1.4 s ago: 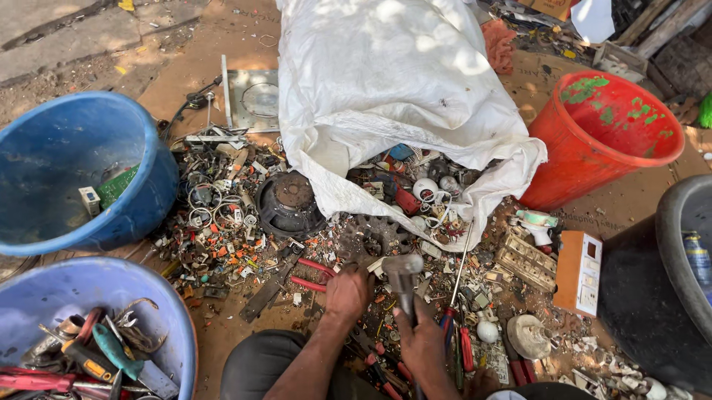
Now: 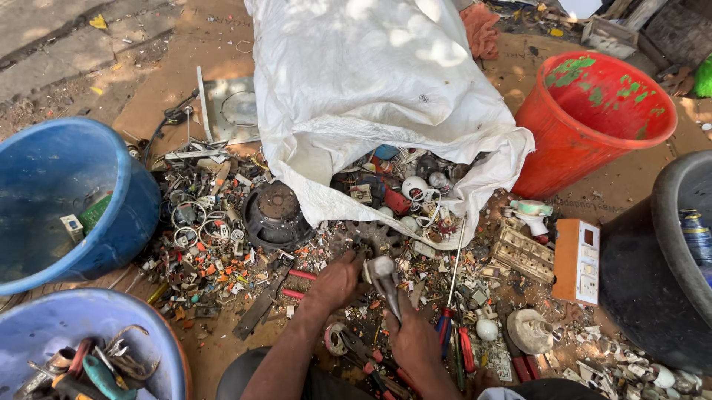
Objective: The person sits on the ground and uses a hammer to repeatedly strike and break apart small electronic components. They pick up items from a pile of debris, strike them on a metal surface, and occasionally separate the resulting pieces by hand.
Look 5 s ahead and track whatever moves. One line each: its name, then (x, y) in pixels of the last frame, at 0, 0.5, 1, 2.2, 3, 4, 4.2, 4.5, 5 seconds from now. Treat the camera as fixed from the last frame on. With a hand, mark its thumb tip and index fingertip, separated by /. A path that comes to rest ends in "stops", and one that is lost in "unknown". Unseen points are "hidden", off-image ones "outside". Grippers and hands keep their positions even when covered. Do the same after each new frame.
metal hammer: (386, 286) (389, 281) (393, 283) (408, 295) (400, 350) (400, 387) stops
white plastic socket plate: (366, 271) (363, 270) (365, 273) (357, 273) (240, 273) (211, 290) stops
small white switch piece: hidden hidden hidden (381, 275) (381, 275) (407, 339) (406, 359) (402, 375) (399, 374)
left hand: (368, 286)/(362, 252) (367, 289)/(360, 255) (360, 280)/(360, 251) (362, 291)/(356, 253) (283, 271)/(283, 265) (396, 348)/(403, 349) (400, 382)/(395, 365) (390, 393)/(390, 377) (387, 389)/(392, 373)
right hand: (391, 308)/(407, 284) (393, 312)/(397, 288) (397, 317)/(408, 291) (399, 313)/(403, 315) (388, 369)/(390, 370) (413, 346)/(405, 326) (414, 363)/(409, 343) (413, 382)/(405, 361) (413, 367)/(403, 354)

